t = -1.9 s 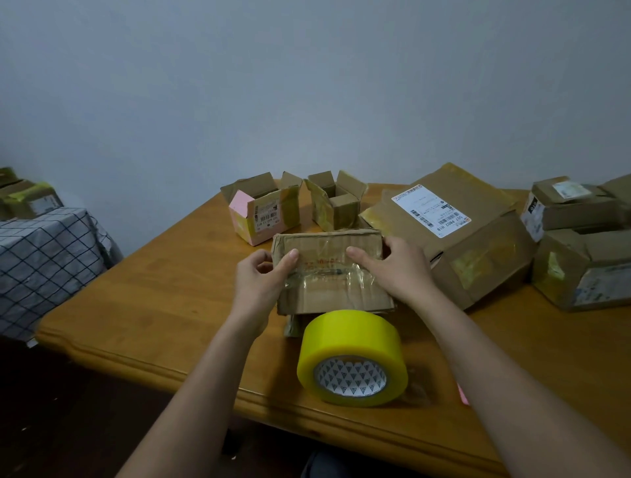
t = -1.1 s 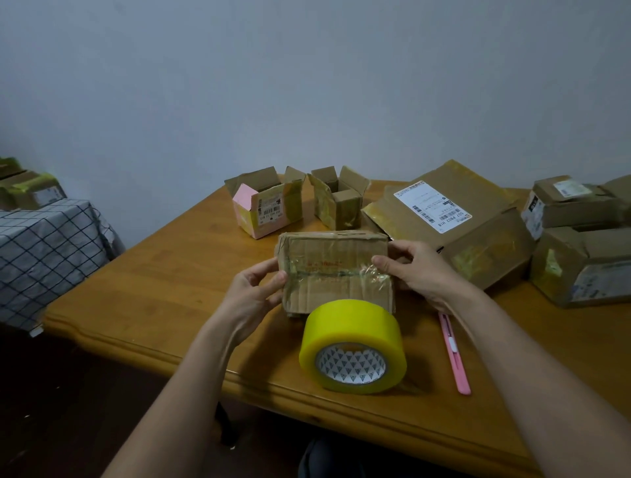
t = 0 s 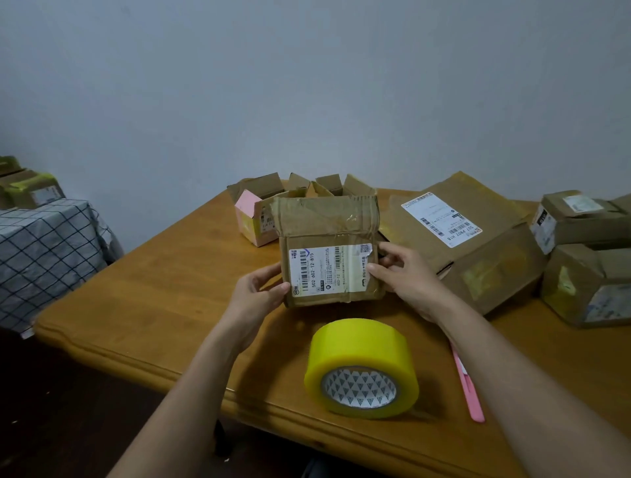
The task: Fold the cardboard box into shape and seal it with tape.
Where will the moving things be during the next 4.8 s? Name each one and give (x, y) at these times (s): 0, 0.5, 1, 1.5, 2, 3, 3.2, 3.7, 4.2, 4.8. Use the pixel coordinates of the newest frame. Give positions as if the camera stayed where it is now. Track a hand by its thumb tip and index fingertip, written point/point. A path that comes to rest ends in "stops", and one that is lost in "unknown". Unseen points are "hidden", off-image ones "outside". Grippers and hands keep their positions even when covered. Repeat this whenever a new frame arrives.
small worn cardboard box with barcode label: (330, 251) (257, 244) (250, 236) stops
larger brown cardboard box: (465, 239) (465, 239) (458, 240) (452, 197) (389, 227) (375, 253) (376, 253) (380, 253) (378, 264) (376, 284)
left hand: (285, 288)/(286, 265) (232, 270)/(208, 255) (306, 264)/(308, 268) (404, 206)/(387, 163) (332, 180)/(336, 156) (305, 195)/(323, 188) (312, 189)/(309, 181) (328, 209)/(340, 218) (337, 228)/(348, 193) (337, 247)/(348, 229)
right hand: (365, 265)/(362, 247) (320, 265)/(304, 238) (415, 275)/(431, 230) (516, 183)/(501, 163) (456, 184)/(444, 191) (434, 256)/(405, 209) (451, 280)/(411, 205) (436, 217)/(408, 204) (436, 216)/(421, 205) (417, 255)/(407, 235)

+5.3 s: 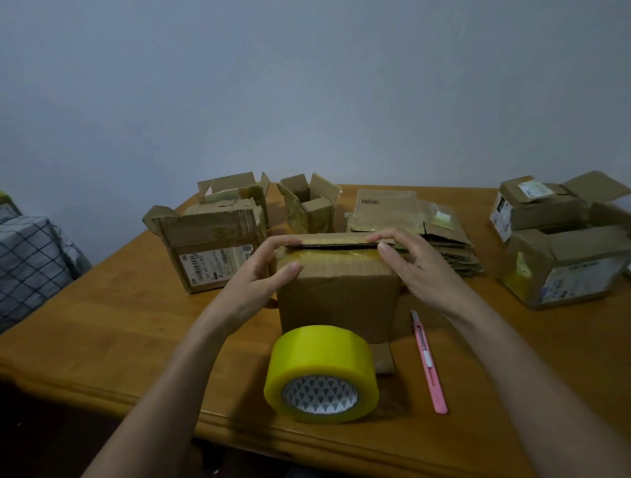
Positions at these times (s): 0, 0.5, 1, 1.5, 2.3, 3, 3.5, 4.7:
yellow tape roll: (321, 375) (321, 375) (321, 375) (321, 375) (321, 375) (321, 375) (321, 374) (322, 192)
left hand: (294, 262)/(303, 243) (296, 271)/(305, 239) (300, 266)/(316, 240) (305, 263)/(315, 244) (299, 273)/(307, 249) (272, 294)/(257, 273) (298, 382)/(299, 323) (291, 191)/(283, 137)
right hand: (380, 244)/(364, 239) (372, 250)/(366, 228) (373, 249)/(359, 236) (372, 250)/(356, 243) (381, 261)/(370, 248) (413, 267)/(405, 249) (355, 434)/(350, 349) (401, 211)/(401, 215)

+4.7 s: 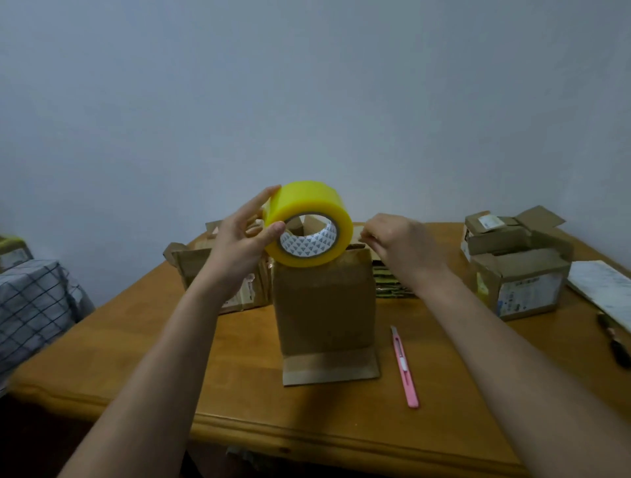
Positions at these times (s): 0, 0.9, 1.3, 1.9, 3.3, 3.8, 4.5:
yellow tape roll: (308, 225) (300, 208) (311, 234) (319, 237) (330, 235) stops
left hand: (284, 223)/(279, 187) (277, 203)/(272, 175) (293, 225)/(294, 196) (295, 250)/(294, 217) (305, 243)/(303, 210) stops
right hand: (370, 238)/(370, 241) (360, 222)/(362, 224) (365, 254)/(363, 252) (365, 262)/(366, 263) (377, 273)/(373, 265) (378, 267)/(375, 262) (380, 248)/(383, 249)

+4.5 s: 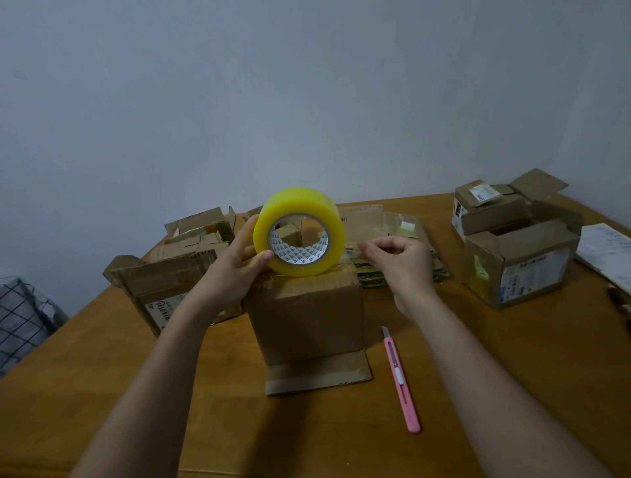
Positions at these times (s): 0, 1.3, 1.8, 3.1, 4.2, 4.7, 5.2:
yellow tape roll: (299, 233) (307, 232) (307, 232) (249, 241) (208, 257) (212, 256) (204, 278)
left hand: (270, 247)/(266, 207) (277, 243)/(268, 203) (280, 244)/(272, 205) (222, 250)/(225, 233) (187, 266)/(185, 247) (182, 273)/(180, 247) (177, 298)/(178, 267)
right hand: (360, 243)/(365, 244) (357, 267)/(357, 275) (352, 262)/(341, 251) (314, 305)/(320, 251) (291, 304)/(292, 249) (265, 307)/(276, 249) (280, 304)/(278, 253)

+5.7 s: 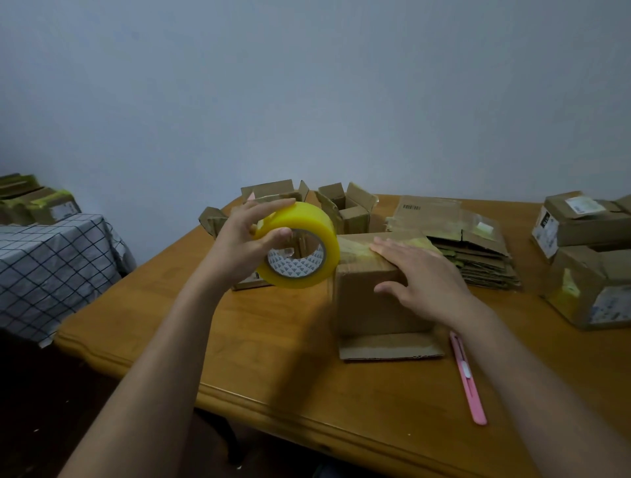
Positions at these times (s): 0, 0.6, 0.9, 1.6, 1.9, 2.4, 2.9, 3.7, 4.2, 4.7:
larger brown cardboard box: (385, 289) (391, 296) (394, 296) (399, 291) (393, 291) (393, 290) (384, 288) (383, 279) stops
yellow tape roll: (296, 245) (289, 267) (282, 297) (298, 310) (284, 327) (296, 327) (298, 330) (307, 337) (305, 336) (299, 335)
pink utility knife: (467, 375) (467, 375) (467, 375) (467, 375) (467, 375) (467, 375) (467, 375) (489, 390) (502, 309) (396, 277)
left hand: (292, 226)/(299, 195) (291, 244)/(295, 217) (284, 282)/(289, 255) (326, 270)/(325, 272) (320, 279)/(316, 285) (336, 286)/(327, 293) (328, 281)/(327, 289) (338, 281)/(335, 289) (333, 280)/(334, 289) (318, 279)/(322, 288)
right hand: (371, 283)/(368, 234) (388, 289)/(379, 238) (389, 289)/(382, 240) (355, 278)/(371, 246) (358, 277)/(364, 242) (344, 268)/(361, 245) (343, 271)/(358, 239) (472, 352)/(459, 343) (444, 282)/(446, 281) (360, 273)/(354, 268)

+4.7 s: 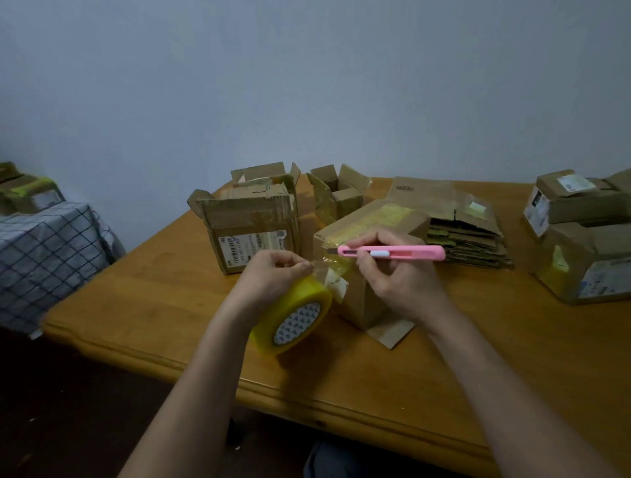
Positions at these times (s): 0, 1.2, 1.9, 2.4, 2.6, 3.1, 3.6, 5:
larger brown cardboard box: (370, 258) (370, 258) (370, 258) (370, 258) (370, 258) (370, 258) (370, 258) (355, 268)
yellow tape roll: (293, 315) (291, 336) (378, 360) (399, 331) (435, 298) (541, 296) (552, 294) (518, 288)
pink utility knife: (389, 252) (474, 273) (465, 368) stops
left hand: (311, 259)/(315, 268) (302, 274)/(307, 285) (405, 287)/(409, 305) (394, 344)/(379, 295) (417, 302)/(425, 250) (531, 286)/(570, 270) (516, 279)/(573, 240) (348, 258)/(345, 250)
right hand: (354, 251)/(348, 246) (435, 249)/(427, 240) (408, 306)/(403, 316) (436, 299)/(435, 310) (497, 281)/(491, 293) (564, 328)/(582, 360) (604, 333)/(627, 319) (358, 257)/(361, 248)

